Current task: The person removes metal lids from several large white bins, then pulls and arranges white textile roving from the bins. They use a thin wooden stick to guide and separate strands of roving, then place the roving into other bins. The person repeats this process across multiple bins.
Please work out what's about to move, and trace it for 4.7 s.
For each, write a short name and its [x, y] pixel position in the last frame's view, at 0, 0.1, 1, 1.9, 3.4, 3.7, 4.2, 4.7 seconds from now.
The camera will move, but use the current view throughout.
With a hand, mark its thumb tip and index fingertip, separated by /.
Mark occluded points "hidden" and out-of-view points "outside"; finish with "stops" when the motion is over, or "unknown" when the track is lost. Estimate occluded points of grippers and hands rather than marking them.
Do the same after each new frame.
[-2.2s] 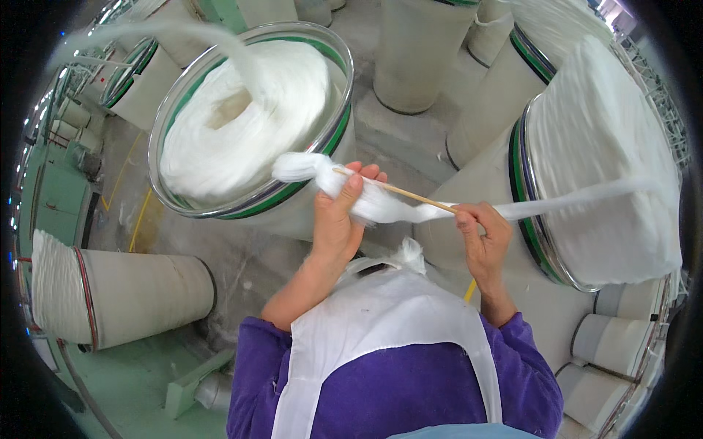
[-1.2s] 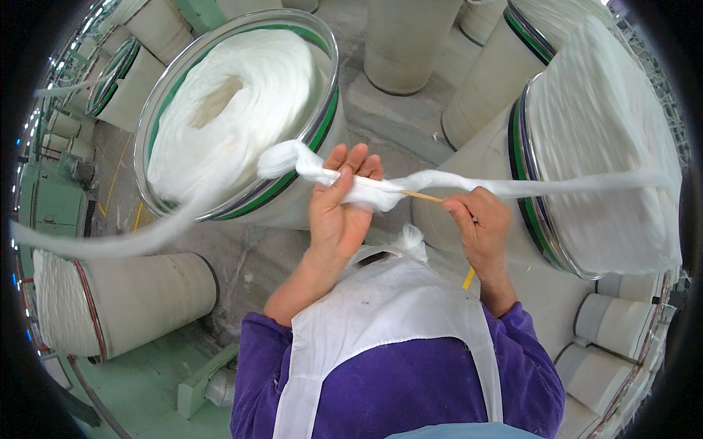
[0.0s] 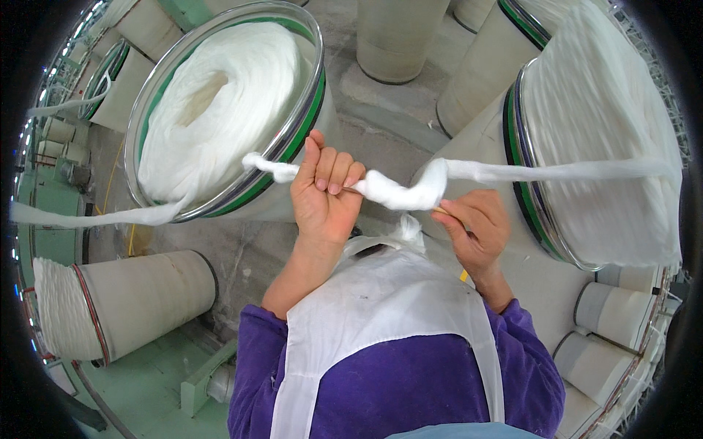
white roving strand: [401, 194] [406, 197] [384, 241] [269, 279] hidden hidden hidden hidden
left hand: [303, 139]/[313, 136] [305, 139]/[315, 135] [306, 186]/[323, 188] [191, 314]/[196, 307] [108, 206]/[113, 208] [100, 206]/[103, 210] [82, 218]/[81, 219] [75, 212]/[74, 212]
right hand: [436, 218]/[446, 208] [443, 218]/[452, 210] [411, 273]/[411, 244] [198, 291]/[197, 285] [79, 145]/[83, 147] [63, 187]/[68, 185] [58, 190]/[61, 189] [61, 202]/[64, 203]

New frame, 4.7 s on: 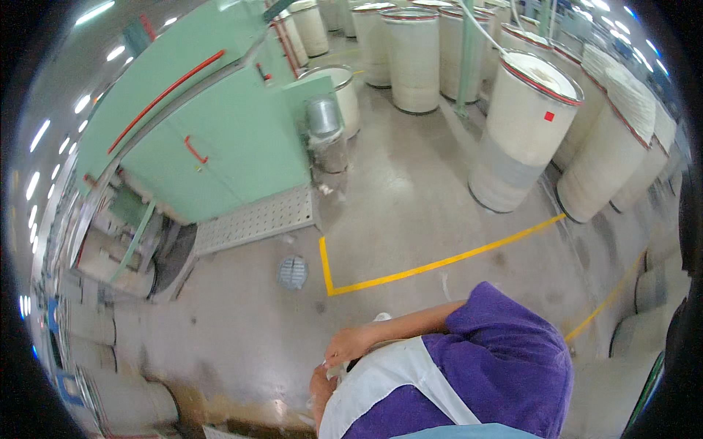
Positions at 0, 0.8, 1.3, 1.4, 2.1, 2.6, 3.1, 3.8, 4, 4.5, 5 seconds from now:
wad of white waste fibre: hidden hidden hidden hidden hidden [377, 40] [328, 70] hidden hidden hidden hidden
small white fibre tuft: hidden hidden hidden hidden hidden hidden [383, 12] [397, 11] [385, 15] hidden hidden
empty white bin with red band and metal top: [413, 57] [413, 57] [413, 57] [413, 57] [413, 57] [413, 57] [413, 57] [413, 57] [413, 57] [430, 56] [421, 58]
left hand: [335, 379]/[327, 365] [335, 188]/[339, 185] [353, 120]/[353, 121] [352, 112]/[351, 113] [365, 68]/[366, 69] [366, 47]/[366, 51] [327, 69]/[321, 69] [397, 13]/[400, 9] [385, 15]/[387, 14] [352, 32]/[349, 30] [406, 25]/[412, 24]
right hand: [331, 367]/[334, 365] [370, 186]/[373, 195] [396, 121]/[399, 126] [391, 117]/[391, 120] [386, 89]/[384, 92] [379, 39]/[378, 41] [381, 13]/[382, 13] [399, 14]/[400, 8] [403, 11]/[405, 9] [412, 12]/[412, 12] [418, 16]/[419, 16]

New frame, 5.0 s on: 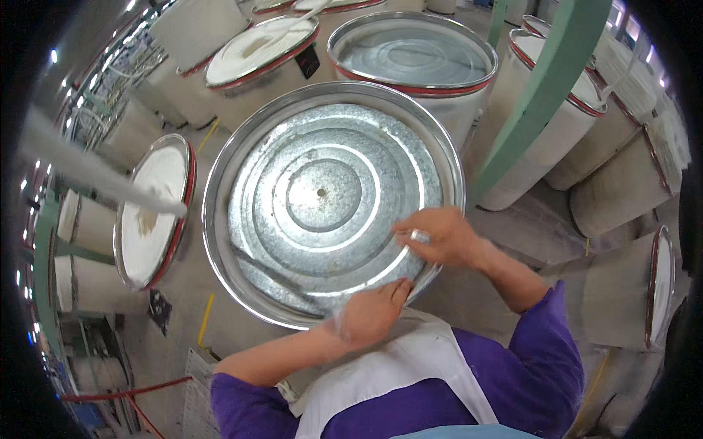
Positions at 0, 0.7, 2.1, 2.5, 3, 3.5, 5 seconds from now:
empty white bin with red band and metal top: [333, 203] [333, 186] [394, 29] stops
empty white bin with red band and metal top: [412, 64] [425, 46] [325, 161] [357, 117] [374, 87] [391, 59] [448, 14]
left hand: [393, 311]/[404, 281] [391, 263]/[410, 226] [385, 244]/[395, 222] [326, 215]/[333, 199] [363, 154]/[357, 145] [344, 101]/[345, 92] [435, 21]/[435, 15]
right hand: [405, 234]/[399, 222] [438, 68]/[447, 72] [413, 180]/[413, 178] [443, 129]/[441, 130] [453, 85]/[446, 91] [449, 71]/[441, 79] [453, 24]/[457, 21]

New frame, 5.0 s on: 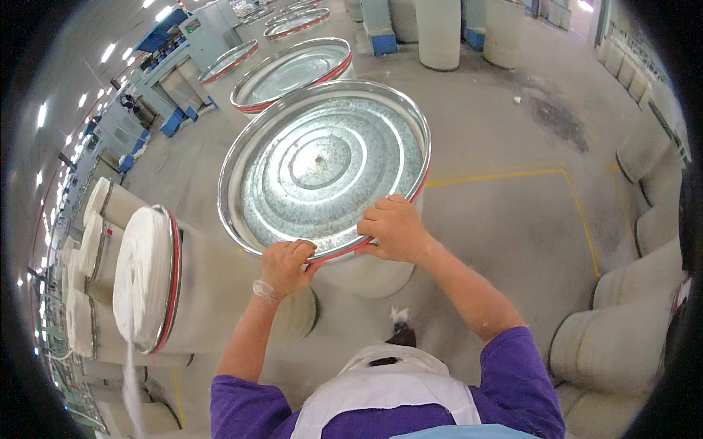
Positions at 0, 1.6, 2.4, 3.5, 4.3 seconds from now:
empty white bin with red band and metal top: [327, 176] [268, 110] [204, 112] hidden hidden
left hand: [321, 264]/[313, 253] [264, 122]/[259, 117] [198, 247]/[198, 248] [168, 222]/[169, 225] [138, 242]/[140, 244]
right hand: [363, 252]/[369, 237] [273, 112]/[278, 103] [197, 142]/[200, 142] [143, 184]/[143, 185] [121, 218]/[122, 218]

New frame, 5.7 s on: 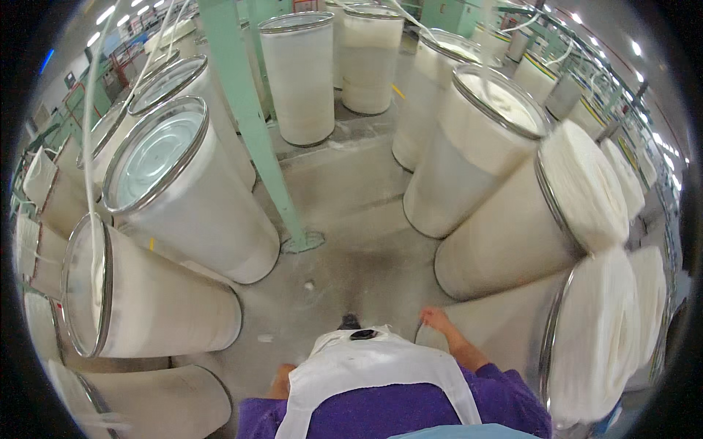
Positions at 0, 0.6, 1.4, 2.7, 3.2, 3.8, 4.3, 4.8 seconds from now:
empty white bin with silver rim and metal top: [192, 198] [192, 198] [165, 209] [197, 230] [202, 229] [139, 404] stops
empty white bin with silver rim and metal top: [192, 90] [192, 90] [192, 90] [184, 86] [192, 74] [173, 83] [176, 85] [168, 108]
left hand: [295, 373]/[294, 372] [319, 217]/[316, 218] [196, 96]/[186, 93] [187, 123]/[192, 127] [180, 118]/[181, 120] [165, 140]/[157, 144] [210, 97]/[213, 103] [202, 90]/[198, 90]
right hand: [422, 316]/[421, 316] [427, 220]/[431, 222] [256, 68]/[254, 71] [181, 96]/[178, 98] [216, 81]/[208, 86] [191, 100]/[186, 104] [224, 84]/[221, 88] [167, 110]/[167, 108]

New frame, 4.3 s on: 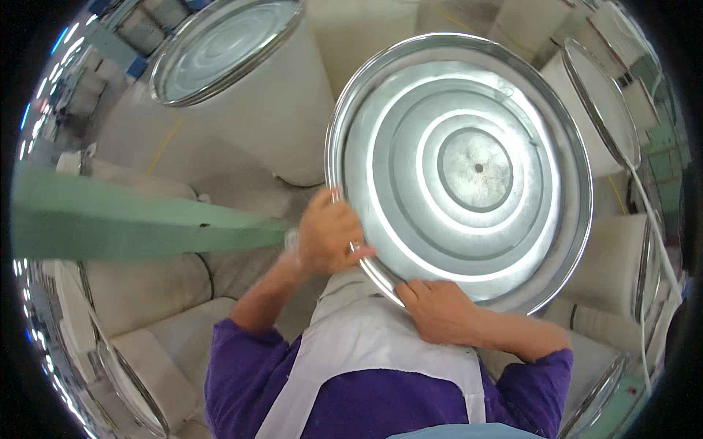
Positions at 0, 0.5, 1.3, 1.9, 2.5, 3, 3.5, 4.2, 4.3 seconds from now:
empty white bin with silver rim and metal top: [459, 176] [381, 116] [304, 46] [408, 131] stops
empty white bin with silver rim and metal top: [550, 358] [550, 358] [550, 358] [550, 358] [564, 369] [565, 343] [559, 340] [538, 258] [536, 244]
left hand: [377, 247]/[356, 240] [431, 253]/[432, 242] [292, 81]/[277, 72] [332, 151]/[332, 145] [384, 259]/[383, 250] [382, 285]/[377, 275] [391, 301]/[392, 290] [506, 367]/[500, 355] [502, 367]/[496, 355]
right hand: [419, 312]/[411, 296] [519, 178]/[521, 179] [324, 74]/[315, 49] [551, 365]/[551, 370] [576, 397]/[572, 407] [616, 316]/[619, 320] [574, 323]/[586, 320] [547, 369]/[555, 356] [555, 357]/[558, 345]

